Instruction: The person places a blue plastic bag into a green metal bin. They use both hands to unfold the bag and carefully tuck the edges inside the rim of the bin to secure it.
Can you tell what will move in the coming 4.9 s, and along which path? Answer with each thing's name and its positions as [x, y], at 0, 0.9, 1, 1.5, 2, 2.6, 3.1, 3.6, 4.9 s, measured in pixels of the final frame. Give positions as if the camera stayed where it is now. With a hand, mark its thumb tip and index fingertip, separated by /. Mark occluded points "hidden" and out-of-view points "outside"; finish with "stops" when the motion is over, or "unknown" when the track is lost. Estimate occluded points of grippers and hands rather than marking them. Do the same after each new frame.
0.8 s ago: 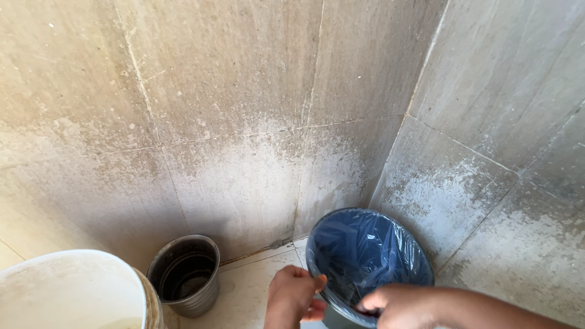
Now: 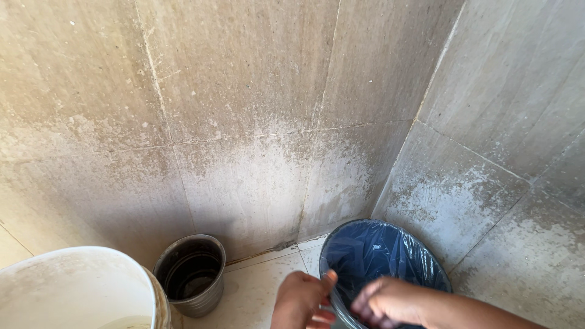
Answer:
blue plastic bag: [384, 263] [387, 263] [388, 262] [386, 262] [382, 262] [379, 264] [380, 268] [377, 266] [373, 259]
green metal bin: [384, 281] [387, 280] [386, 280] [385, 278] [380, 279] [374, 281] [377, 285] [373, 286] [371, 278]
left hand: [332, 274]/[322, 291] [320, 264]/[322, 285] [318, 260]/[319, 280] [321, 277]/[315, 276] [312, 269]/[306, 258] [302, 267]/[295, 255] [314, 289]/[306, 264] [306, 270]/[304, 263] [311, 280]/[306, 284]
right hand: [378, 313]/[357, 310] [353, 299]/[338, 290] [355, 286]/[339, 276] [342, 293]/[324, 283] [340, 283]/[324, 268] [340, 283]/[326, 265] [337, 294]/[318, 278] [336, 274]/[324, 259] [333, 287]/[314, 272]

